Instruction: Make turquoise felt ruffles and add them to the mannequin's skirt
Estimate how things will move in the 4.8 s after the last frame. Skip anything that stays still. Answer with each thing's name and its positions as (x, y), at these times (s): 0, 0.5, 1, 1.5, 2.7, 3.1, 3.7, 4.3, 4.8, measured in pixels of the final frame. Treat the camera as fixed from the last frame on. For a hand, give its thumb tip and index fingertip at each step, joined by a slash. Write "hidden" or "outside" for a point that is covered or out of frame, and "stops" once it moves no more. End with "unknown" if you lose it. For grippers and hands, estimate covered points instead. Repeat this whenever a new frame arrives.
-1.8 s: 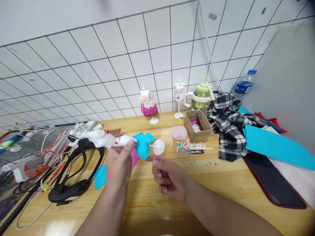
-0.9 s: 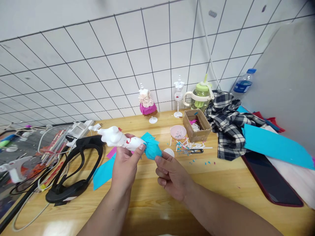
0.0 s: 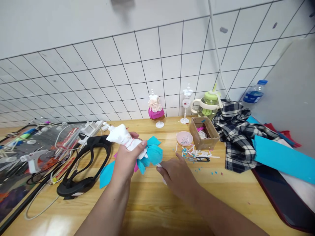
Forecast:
white mini mannequin with turquoise skirt: (135, 146) (148, 136) (144, 149) (150, 138) (141, 143) (144, 145) (145, 147) stops
left hand: (144, 142)/(139, 134) (147, 146)/(144, 132) (148, 162)/(147, 142) (143, 153)/(150, 137) (148, 141)/(143, 140) (152, 145)/(144, 141) (154, 146)/(141, 142) stops
right hand: (159, 169)/(161, 174) (160, 164)/(157, 174) (158, 174)/(157, 186) (166, 165)/(164, 179) (165, 160)/(163, 150) (167, 158)/(171, 157) (167, 155)/(169, 153) (168, 155)/(169, 147) (168, 157)/(169, 147)

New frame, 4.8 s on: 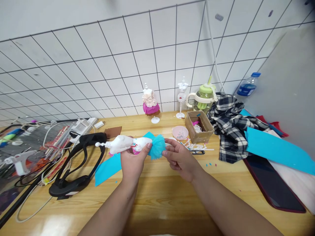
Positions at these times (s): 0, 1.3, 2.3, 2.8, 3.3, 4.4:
white mini mannequin with turquoise skirt: (141, 144) (142, 147) (146, 152) (145, 147) (143, 142) (161, 137)
left hand: (150, 143)/(136, 141) (152, 145)/(141, 143) (157, 156)/(141, 147) (149, 155)/(146, 138) (146, 153)/(143, 136) (158, 142)/(163, 133)
right hand: (163, 152)/(163, 142) (156, 159)/(168, 133) (164, 150)/(165, 136) (164, 165)/(161, 162) (157, 157)/(160, 162) (166, 153)/(163, 150)

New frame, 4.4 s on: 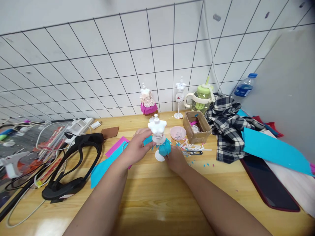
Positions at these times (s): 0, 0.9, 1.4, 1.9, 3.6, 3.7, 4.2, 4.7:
white mini mannequin with turquoise skirt: (158, 138) (164, 131) stops
small turquoise felt sheet: (147, 140) (147, 140) (145, 138) hidden (154, 180) (154, 181) (144, 172) (148, 170)
small black thread snips: (194, 153) (191, 152) (190, 152) (193, 149) (181, 166) (180, 165) (170, 175) (164, 180)
left hand: (156, 143)/(161, 134) (151, 137)/(152, 121) (144, 141)/(145, 140) unknown
right hand: (164, 154)/(161, 150) (186, 145)/(180, 146) (198, 152)/(193, 149) (203, 147)/(198, 145) (169, 163)/(171, 166) (170, 162)/(170, 164) (172, 163)/(166, 170) (166, 171)/(167, 186)

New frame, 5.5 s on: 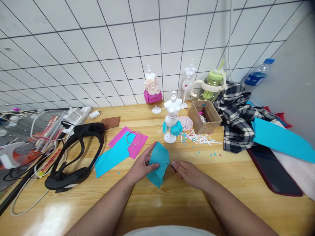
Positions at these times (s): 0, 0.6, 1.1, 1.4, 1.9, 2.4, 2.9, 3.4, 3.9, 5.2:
small turquoise felt sheet: (158, 163) (159, 165) (158, 165) (158, 164) (158, 165) (158, 166) (159, 169) (159, 171) stops
left hand: (160, 165)/(155, 143) (160, 164)/(158, 145) (161, 164)/(158, 145) (160, 162)/(156, 143) (161, 164)/(157, 144) (161, 164)/(157, 144) (162, 165)/(157, 144) (163, 167)/(158, 145) (163, 168)/(160, 146) (163, 168)/(163, 151)
right hand: (172, 161)/(175, 174) (172, 163)/(176, 174) (170, 163)/(173, 174) (169, 162)/(172, 173) (170, 162)/(174, 174) (169, 163)/(174, 175) (168, 164)/(171, 175) (168, 165)/(170, 174) stops

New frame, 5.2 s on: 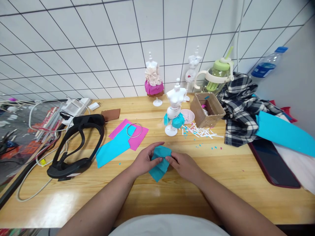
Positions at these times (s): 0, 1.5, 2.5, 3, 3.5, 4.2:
left hand: (164, 159)/(164, 143) (162, 161)/(164, 143) (162, 162)/(165, 144) (161, 163)/(166, 145) (162, 165)/(168, 146) (162, 166)/(168, 146)

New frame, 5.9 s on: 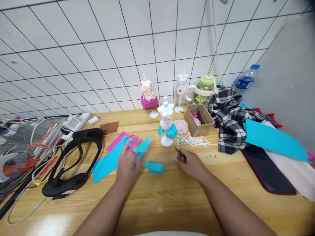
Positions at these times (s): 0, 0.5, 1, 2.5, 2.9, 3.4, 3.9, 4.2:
small turquoise felt sheet: (142, 148) (146, 166) (145, 155) (157, 157) stops
narrow turquoise felt strip: (155, 168) (155, 168) (137, 147) stops
small black thread snips: (181, 155) (195, 147) (182, 154) (164, 156) (163, 152) stops
thin tape roll: (131, 141) (131, 141) (131, 141) (121, 140) (153, 158) stops
left hand: (141, 158)/(146, 150) (146, 161)/(154, 163) (144, 153)/(147, 150) (126, 149)/(125, 148) (156, 170)/(159, 170) (156, 170)/(159, 170) (157, 170)/(159, 168) (154, 167)/(157, 165)
right hand: (177, 161)/(181, 160) (187, 152)/(192, 152) (184, 158)/(180, 158) (168, 162)/(164, 152) (161, 167)/(161, 156) (161, 165)/(163, 165) (163, 164)/(163, 162) (170, 157)/(169, 161)

